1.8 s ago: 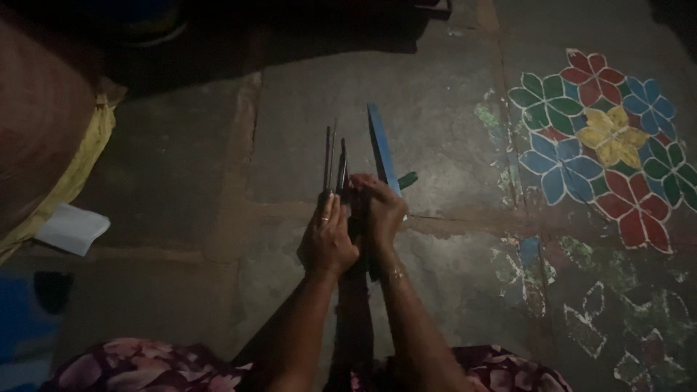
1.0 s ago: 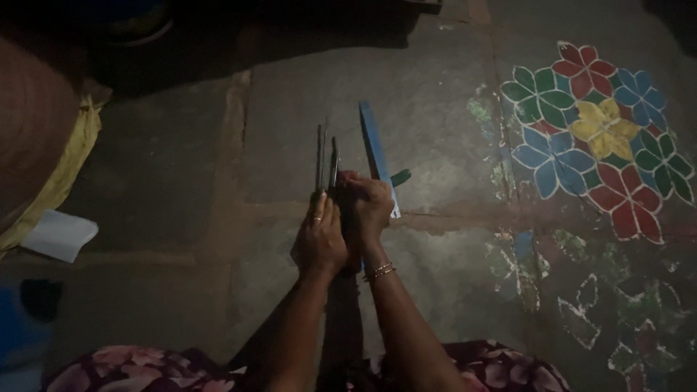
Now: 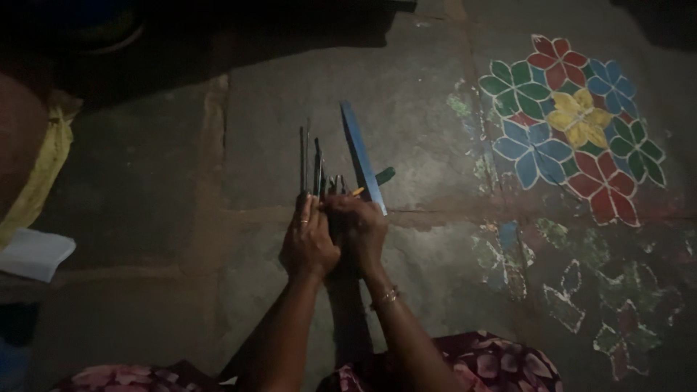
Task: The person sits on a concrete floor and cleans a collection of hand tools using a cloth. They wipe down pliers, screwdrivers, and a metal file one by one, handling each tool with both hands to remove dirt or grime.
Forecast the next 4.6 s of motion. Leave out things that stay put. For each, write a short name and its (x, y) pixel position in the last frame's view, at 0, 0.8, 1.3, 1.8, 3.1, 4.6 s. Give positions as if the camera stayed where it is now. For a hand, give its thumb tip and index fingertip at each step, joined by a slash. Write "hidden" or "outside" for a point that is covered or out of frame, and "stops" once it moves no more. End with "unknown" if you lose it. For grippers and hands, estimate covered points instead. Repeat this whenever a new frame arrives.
right hand: (346, 211)/(341, 207) (347, 217)/(345, 211) (345, 248)/(346, 239) (356, 259)/(351, 250) (350, 230)/(349, 222) (356, 246)/(353, 252)

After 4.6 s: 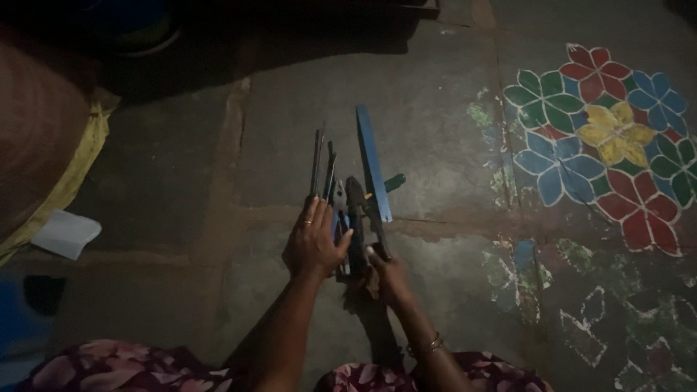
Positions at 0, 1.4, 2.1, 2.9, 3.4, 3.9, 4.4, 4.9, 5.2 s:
brownish cleaning cloth: hidden hidden hidden hidden hidden (395, 191) (348, 229) (353, 237) (371, 250)
black-handled pliers: (364, 221) (365, 203) (365, 203) (365, 203) (365, 203) (365, 203) (365, 203) (367, 212) (377, 229)
left hand: (347, 230)/(327, 203) (331, 219)/(325, 203) (331, 226)/(327, 206) (340, 226)/(330, 203) (339, 224)/(330, 205) (342, 228)/(331, 204) (337, 235)/(329, 207) stops
right hand: (370, 251)/(366, 257) (337, 204)/(337, 194) (341, 204)/(340, 197) (355, 252)/(352, 242) (350, 228)/(357, 230) (396, 191)/(389, 178) (362, 239)/(368, 227) (359, 235)/(370, 238) (371, 245)/(381, 248)

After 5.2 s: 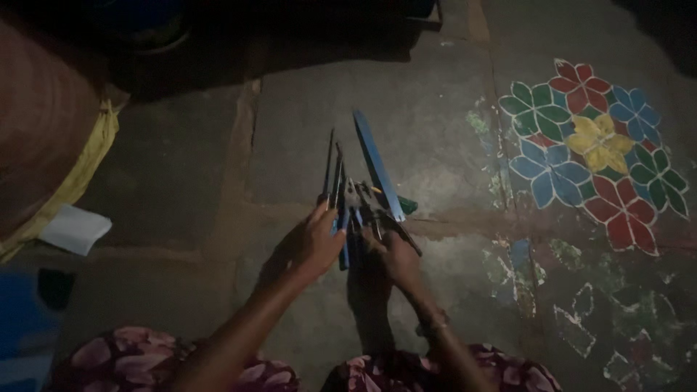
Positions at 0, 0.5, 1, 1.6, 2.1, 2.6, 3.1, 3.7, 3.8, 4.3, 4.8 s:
brownish cleaning cloth: (371, 242) (383, 262) (422, 215) (378, 232) (378, 233) (386, 226) (374, 232) (373, 229) (368, 225) (362, 230) (367, 241)
black-handled pliers: (379, 220) (366, 220) (381, 223) (370, 223) (366, 219) (368, 220) (361, 216) (360, 213) (360, 213) (347, 215) (354, 225)
left hand: (343, 230)/(335, 207) (353, 216)/(355, 208) (359, 228)/(353, 218) (365, 230)/(357, 220) (359, 225)/(352, 216) (360, 227)/(355, 219) (352, 224)/(341, 218) (351, 222)/(340, 215) (352, 223)/(341, 215) (348, 223)/(334, 224) (345, 225)/(334, 221)
right hand: (371, 237)/(381, 240) (391, 248)/(383, 254) (437, 217)/(434, 212) (390, 231)/(386, 224) (389, 235)/(384, 223) (392, 228)/(392, 214) (384, 233)/(383, 219) (379, 228)/(377, 211) (374, 233)/(373, 213) (369, 239)/(370, 222) (371, 254)/(367, 237)

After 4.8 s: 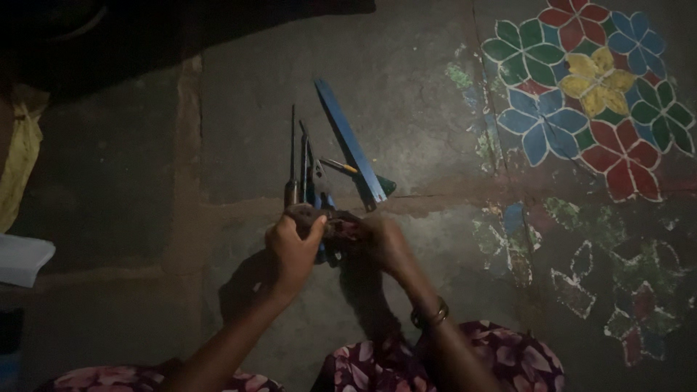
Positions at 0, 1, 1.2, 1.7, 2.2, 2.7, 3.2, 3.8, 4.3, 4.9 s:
brownish cleaning cloth: (348, 231) (330, 253) (345, 263) (337, 265) (345, 267) (332, 270) (322, 305) (379, 261) (388, 253) (360, 250)
black-handled pliers: (327, 222) (323, 207) (332, 203) (335, 211) (343, 214) (316, 198) (328, 227) (362, 277) (360, 279) (350, 262)
left hand: (321, 218)/(308, 214) (311, 208)/(319, 192) (328, 215)/(317, 191) (331, 222)/(323, 204) (339, 232)/(326, 210) (308, 203)/(308, 189) (340, 243)/(337, 221) (363, 296)/(376, 265) (361, 304)/(368, 274) (341, 283)/(343, 251)
right hand: (354, 244)/(348, 226) (346, 248)/(340, 225) (360, 233)/(341, 228) (346, 241)/(344, 226) (347, 239)/(345, 231) (345, 247)/(325, 254) (330, 270)/(331, 271) (383, 222)/(374, 217) (389, 226)/(394, 237) (356, 233)/(362, 234)

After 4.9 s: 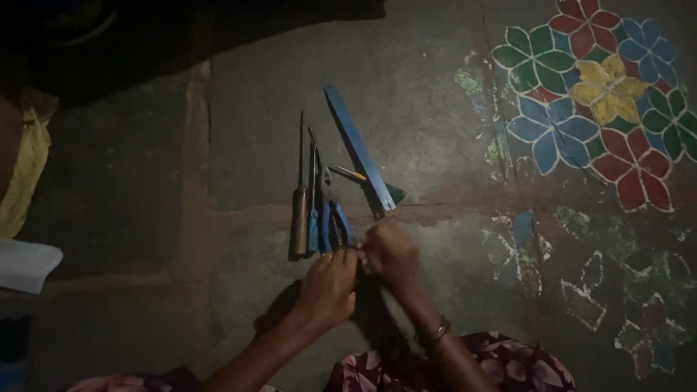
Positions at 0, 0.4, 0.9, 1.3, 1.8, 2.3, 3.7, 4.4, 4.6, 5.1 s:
brownish cleaning cloth: (368, 257) (380, 220) (370, 234) (384, 224) (377, 219) (389, 219) (378, 232) (379, 232) (390, 226) (378, 233)
black-handled pliers: (358, 268) (357, 266) (356, 265) (361, 252) (357, 236) (373, 212) (371, 204) stops
long screwdriver with brown wooden handle: (301, 189) (301, 189) (301, 189) (301, 189) (301, 189) (295, 191) (387, 217) (384, 213) (388, 222) (384, 219)
left hand: (349, 290)/(351, 257) (354, 288)/(345, 241) (357, 282)/(338, 233) (353, 258)/(353, 256) (344, 255)/(344, 253) (309, 247)/(300, 217) (348, 254)/(356, 274) (358, 265)/(349, 257) (359, 269)/(349, 266) (358, 261)/(355, 256)
right hand: (364, 240)/(371, 240) (393, 217)/(386, 219) (357, 239)/(350, 244) (387, 228)/(374, 234) (366, 241)/(363, 239) (399, 223)/(398, 213) (379, 227)/(375, 225) (374, 228)/(371, 223) (402, 215)/(391, 212) (375, 230)/(371, 226)

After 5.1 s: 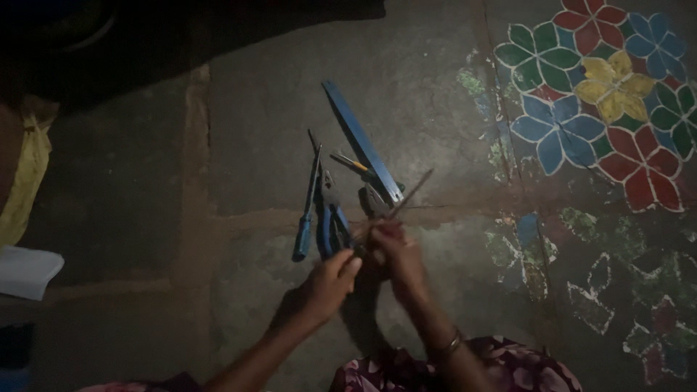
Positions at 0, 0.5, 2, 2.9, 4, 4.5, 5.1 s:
brownish cleaning cloth: (380, 235) (419, 226) (383, 244) (387, 247) (331, 265) (344, 289) (337, 263)
long screwdriver with brown wooden handle: (386, 223) (386, 251) (379, 242) (384, 236) (324, 233) (328, 225) (313, 214)
left hand: (359, 264)/(357, 258) (362, 287)/(349, 275) (365, 273)/(366, 284) (359, 268)/(365, 273) (318, 238)/(332, 240) (337, 236)/(350, 248) (334, 237)/(339, 237)
right hand: (377, 233)/(373, 228) (437, 210)/(430, 205) (399, 221)/(389, 227) (403, 222)/(394, 223) (325, 286)/(334, 244) (358, 267)/(338, 267) (339, 283)/(335, 249)

